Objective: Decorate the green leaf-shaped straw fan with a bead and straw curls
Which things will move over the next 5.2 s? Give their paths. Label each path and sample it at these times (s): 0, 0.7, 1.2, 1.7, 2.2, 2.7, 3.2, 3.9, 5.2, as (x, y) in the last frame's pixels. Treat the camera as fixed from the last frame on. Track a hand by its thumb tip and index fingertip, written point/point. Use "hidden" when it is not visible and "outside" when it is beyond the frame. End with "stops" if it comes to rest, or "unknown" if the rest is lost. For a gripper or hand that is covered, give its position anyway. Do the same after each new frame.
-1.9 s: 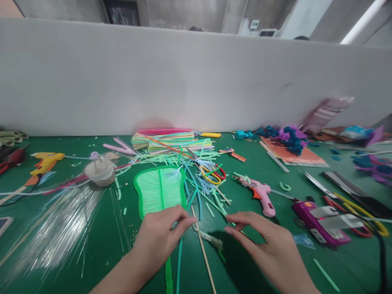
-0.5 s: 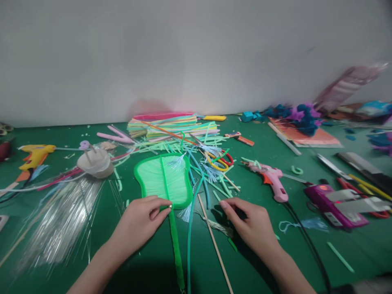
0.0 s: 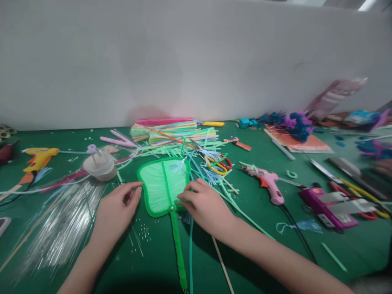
green leaf-shaped fan: (168, 190) (168, 190) (168, 190) (168, 190) (171, 186) (193, 147) (174, 162) (180, 163) (182, 160)
left hand: (143, 190)/(145, 187) (143, 188)/(144, 183) (152, 174)/(150, 177) (144, 183)/(144, 181) (158, 190)/(159, 190) (121, 176)/(122, 173) (129, 178)/(127, 175) (147, 147)/(142, 146) (179, 192)/(176, 194)
right hand: (185, 202)/(181, 205) (202, 170)/(207, 173) (189, 161)/(188, 160) (172, 257)/(189, 249) (198, 229)/(191, 229) (216, 197)/(210, 205) (197, 200)/(191, 209) (201, 201)/(193, 209) (203, 201)/(193, 209)

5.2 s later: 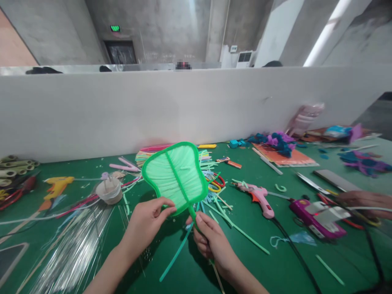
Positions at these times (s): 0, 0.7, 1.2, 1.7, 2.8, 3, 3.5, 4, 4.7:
green leaf-shaped fan: (178, 180) (177, 179) (169, 185) (169, 182) (165, 207) stops
small shiny bead: hidden hidden hidden hidden (170, 223) (169, 225) (170, 228) (172, 228) (160, 219)
pink hot glue gun: (260, 197) (260, 197) (260, 197) (260, 197) (260, 197) (260, 197) (260, 197) (258, 194) (215, 199)
left hand: (176, 207)/(174, 210) (135, 192)/(126, 205) (168, 182)/(165, 180) (131, 190)/(131, 193) (168, 222)/(171, 220) (167, 223)/(171, 222) (168, 229)/(173, 222) (168, 226)/(170, 225) (159, 216)/(159, 213)
right hand: (195, 213)/(189, 223) (194, 214)/(188, 223) (191, 221)/(186, 230) (196, 222)/(190, 212) (174, 255)/(172, 235) (171, 262)/(170, 235) (197, 255)/(192, 226) (247, 198)/(265, 201) (207, 207)/(217, 209)

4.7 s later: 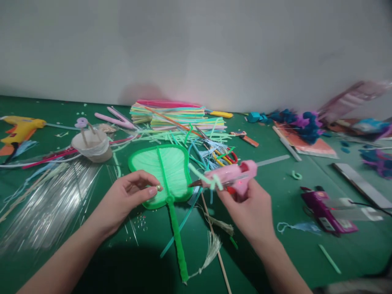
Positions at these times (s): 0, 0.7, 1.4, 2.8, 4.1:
small shiny bead: (159, 189) (167, 192) (166, 187) (170, 191) (169, 191)
pink hot glue gun: (232, 176) (217, 185) (222, 185) (219, 189) (218, 189)
left hand: (159, 187)/(158, 183) (168, 193)/(168, 189) (165, 186)/(167, 183) (170, 192)/(168, 190) (169, 192)/(168, 190)
right hand: (222, 185)/(234, 189) (210, 192)/(220, 202) (213, 191)/(226, 206) (212, 191)/(219, 205) (214, 191)/(217, 203)

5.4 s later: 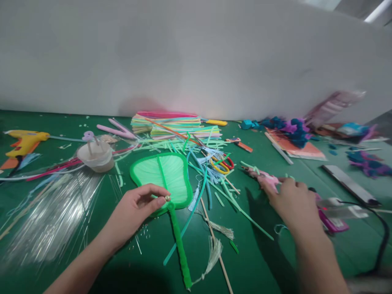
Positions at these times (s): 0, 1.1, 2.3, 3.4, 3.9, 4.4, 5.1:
small shiny bead: (168, 198) (173, 206) (173, 213) (173, 200) (171, 202) (174, 201) (173, 205)
left hand: (167, 198)/(168, 197) (169, 204)/(173, 194) (170, 208)/(172, 209) (168, 203)/(172, 202) (161, 198)/(162, 204) (168, 200)/(169, 198) (168, 202)/(171, 206)
right hand: (258, 179)/(270, 183) (176, 204)/(176, 209) (175, 210)/(176, 216) (176, 200)/(174, 205) (173, 200)/(173, 206) (177, 199)/(178, 206) (175, 204)/(175, 211)

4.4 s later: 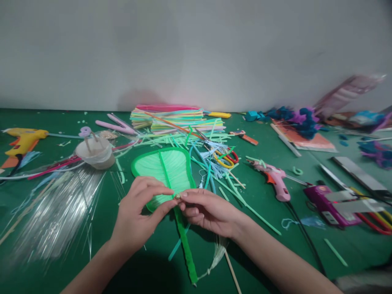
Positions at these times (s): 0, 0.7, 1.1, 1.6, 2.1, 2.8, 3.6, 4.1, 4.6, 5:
left hand: (171, 197)/(172, 195) (171, 199)/(175, 204) (170, 203)/(178, 200) (171, 201)/(176, 201) (166, 199)/(169, 198) (160, 187)/(161, 188) (175, 205)/(176, 193) (174, 205)/(179, 198) stops
right hand: (180, 197)/(181, 203) (178, 202)/(178, 208) (179, 200)/(179, 208) (177, 200)/(180, 208) (180, 199)/(180, 206) (176, 195)/(176, 196) (177, 199)/(176, 202) (177, 203)/(177, 203) (177, 206)/(178, 204) (177, 207)/(179, 206)

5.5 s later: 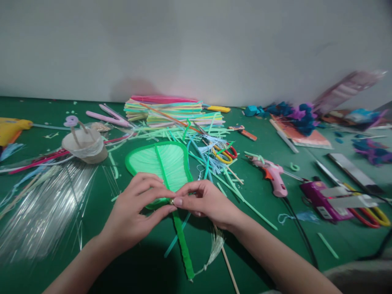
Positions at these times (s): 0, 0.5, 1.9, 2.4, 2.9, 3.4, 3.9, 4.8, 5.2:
small shiny bead: (172, 202) (174, 196) (174, 196) (175, 193) (183, 183) (178, 189) (171, 195) stops
left hand: (171, 202)/(176, 197) (171, 203)/(173, 182) (170, 203)/(171, 204) (167, 200)/(166, 211) unknown
right hand: (173, 205)/(176, 204) (175, 198)/(175, 197) (175, 199)/(175, 197) (177, 194)/(176, 194) (186, 182)/(184, 187) (181, 187)/(178, 191) (173, 195)/(170, 194) (177, 198)/(170, 198) (175, 201)/(170, 192)

